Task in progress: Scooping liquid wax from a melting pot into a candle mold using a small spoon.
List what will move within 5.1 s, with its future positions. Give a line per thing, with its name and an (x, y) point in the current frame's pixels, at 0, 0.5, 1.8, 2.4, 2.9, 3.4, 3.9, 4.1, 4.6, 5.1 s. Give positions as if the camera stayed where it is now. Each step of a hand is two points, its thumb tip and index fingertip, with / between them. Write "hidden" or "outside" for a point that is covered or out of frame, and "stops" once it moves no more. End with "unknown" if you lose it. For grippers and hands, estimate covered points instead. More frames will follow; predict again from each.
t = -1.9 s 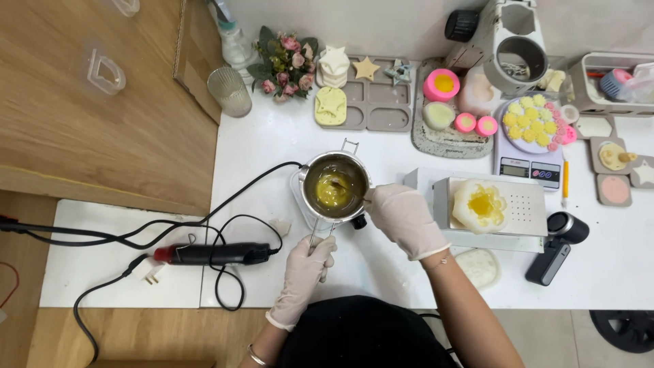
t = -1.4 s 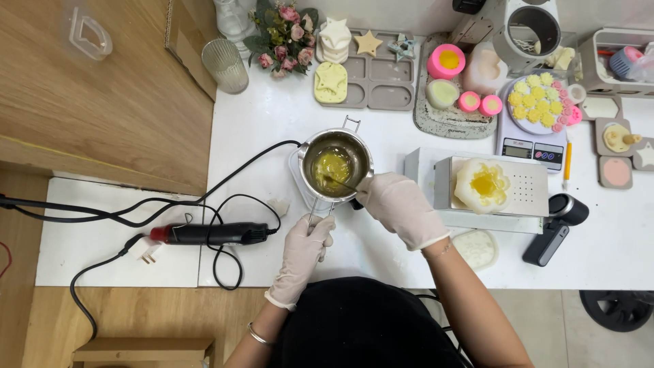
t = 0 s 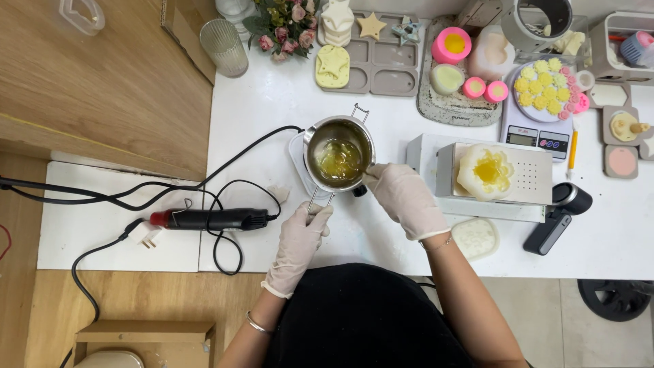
small gold long-handled spoon: (364, 173) (348, 157) (371, 177) (367, 176) (370, 179) (456, 185) (530, 206) (539, 203) (383, 179) (368, 181)
right hand: (363, 176)/(368, 179) (355, 142)/(346, 138) (409, 178)/(385, 180) (405, 176)/(380, 179) (410, 179)/(386, 179) (523, 208)/(487, 198) (582, 244)/(551, 228) (572, 244)/(552, 226) (433, 183)/(408, 181) (404, 176)/(382, 179)

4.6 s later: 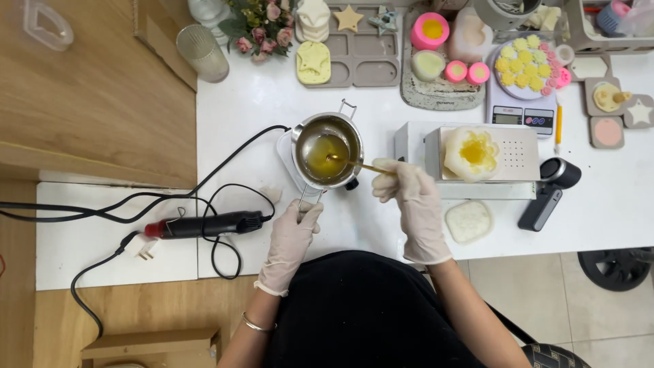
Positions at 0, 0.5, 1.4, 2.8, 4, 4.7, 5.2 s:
small gold long-handled spoon: (362, 166) (351, 169) (498, 163) (350, 169) (503, 177) (515, 172) (402, 161)
right hand: (412, 164)/(388, 164) (386, 160)/(364, 166) (563, 181)/(526, 172) (380, 160)/(360, 165) (573, 196)/(530, 186) (540, 214)/(530, 200) (458, 163)/(428, 164)

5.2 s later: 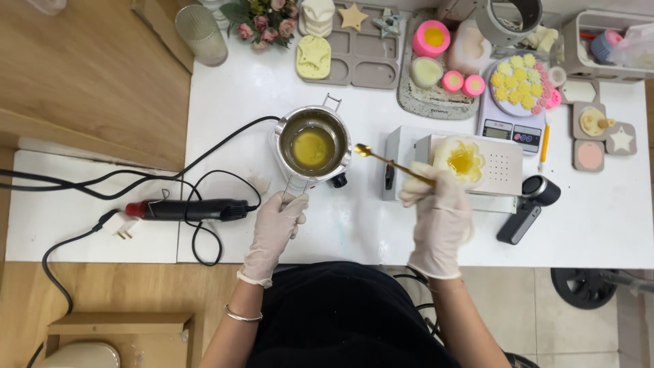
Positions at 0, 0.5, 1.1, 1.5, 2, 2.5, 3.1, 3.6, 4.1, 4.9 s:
small gold long-handled spoon: (394, 165) (329, 161) (334, 162) (391, 163) (513, 192) (503, 178) (345, 163) (344, 167) (392, 163) (503, 182)
steel melting pot with wire handle: (314, 143) (311, 145) (312, 146) (313, 145) (326, 148) stops
right hand: (449, 172)/(420, 170) (360, 147)/(340, 157) (372, 151)/(356, 160) (447, 167)/(415, 164) (566, 217)/(536, 202) (516, 213)/(511, 202) (377, 154)/(356, 160) (379, 159)/(360, 164) (444, 166)/(420, 169) (543, 206)/(520, 193)

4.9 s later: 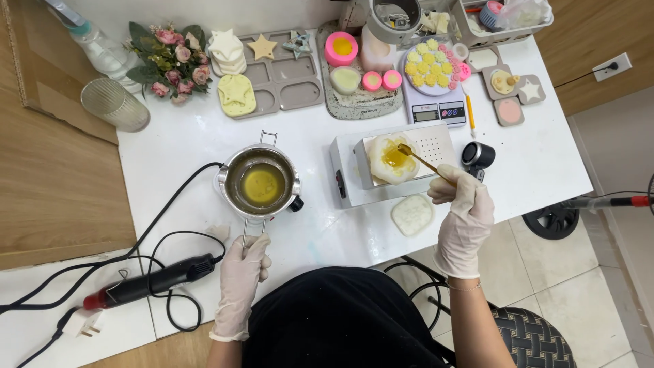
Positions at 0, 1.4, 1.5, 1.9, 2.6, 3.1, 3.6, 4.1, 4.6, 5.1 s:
small gold long-handled spoon: (427, 165) (295, 192) (295, 190) (338, 176) (431, 161) (426, 156) (302, 188) (291, 193) (310, 184) (422, 158)
right hand: (466, 177)/(445, 170) (325, 172)/(308, 185) (329, 171)/(312, 183) (386, 163)/(367, 172) (484, 165)/(457, 166) (462, 170)/(446, 164) (338, 173)/(320, 182) (318, 171)/(304, 184) (352, 167)/(331, 178) (478, 159)/(452, 165)

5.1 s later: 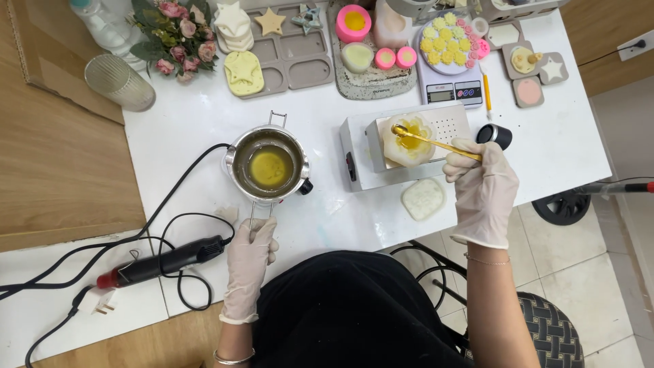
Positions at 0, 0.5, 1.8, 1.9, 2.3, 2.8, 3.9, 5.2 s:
small gold long-handled spoon: (436, 143) (444, 142) (303, 174) (300, 178) (309, 171) (422, 136) (441, 138) (305, 173)
right hand: (496, 145)/(468, 151) (495, 142)/(466, 142) (330, 153)/(315, 168) (331, 154)/(316, 168) (347, 152)/(327, 165) (485, 135)/(459, 141) (485, 147)/(464, 143) (344, 154)/(324, 166)

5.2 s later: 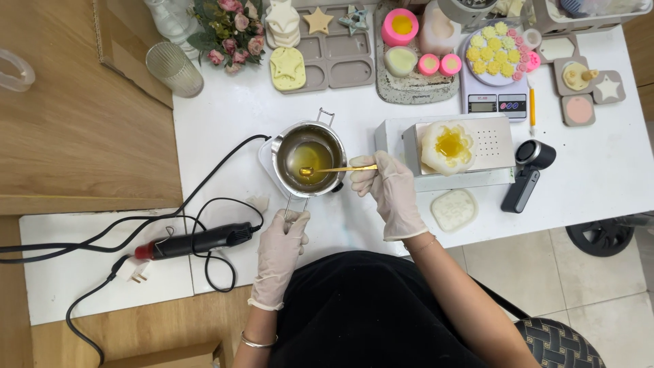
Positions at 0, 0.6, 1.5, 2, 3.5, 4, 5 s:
small gold long-handled spoon: (339, 170) (468, 155) (485, 152) (419, 157) (470, 157) (486, 154) (363, 173)
right hand: (381, 155)/(359, 164) (536, 161)/(505, 169) (546, 150)/(512, 155) (482, 148)/(447, 156) (534, 167)/(506, 170) (544, 160)/(514, 159) (387, 174)/(377, 173)

